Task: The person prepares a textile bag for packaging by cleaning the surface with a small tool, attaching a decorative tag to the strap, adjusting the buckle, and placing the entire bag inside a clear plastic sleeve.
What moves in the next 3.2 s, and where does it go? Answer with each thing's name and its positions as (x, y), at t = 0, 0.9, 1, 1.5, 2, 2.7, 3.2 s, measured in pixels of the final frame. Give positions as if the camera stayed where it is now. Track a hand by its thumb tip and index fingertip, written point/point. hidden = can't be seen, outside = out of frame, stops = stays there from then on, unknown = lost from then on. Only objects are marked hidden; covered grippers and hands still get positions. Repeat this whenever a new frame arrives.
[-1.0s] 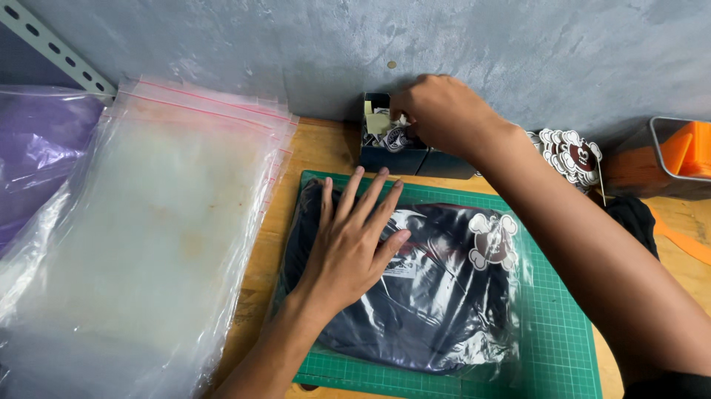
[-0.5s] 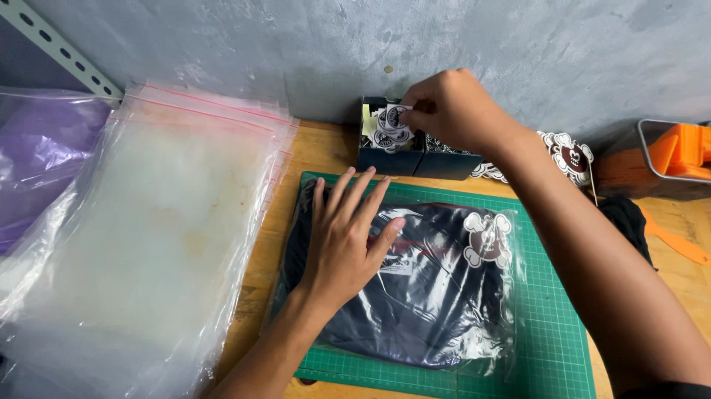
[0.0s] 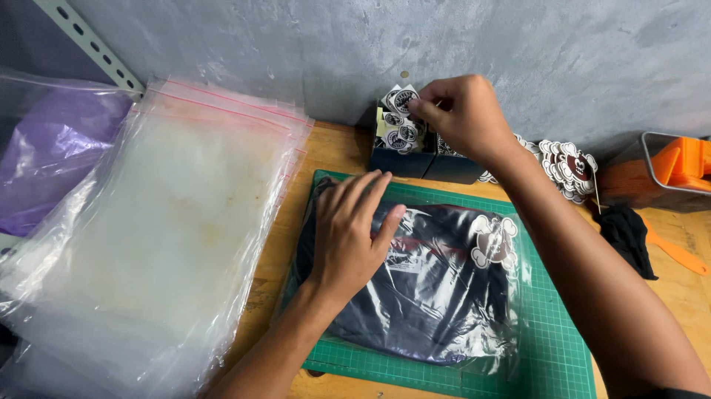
small white sticker with round black logo: (404, 101) (554, 255) (534, 272) (501, 288) (492, 284) hidden hidden
light blue cleaning brush: hidden outside outside outside outside (710, 305) (643, 292)
left hand: (405, 209)/(390, 173) (466, 275)/(468, 268) (467, 279)/(467, 269) (470, 276)/(471, 269) (472, 282)/(478, 272) (498, 342)/(504, 303) (497, 361)/(513, 292)
right hand: (418, 105)/(414, 108) (557, 262)/(560, 244) (544, 283)/(543, 261) (517, 291)/(510, 273) (493, 278)/(495, 268) (610, 280)/(591, 265) (587, 301)/(577, 293)

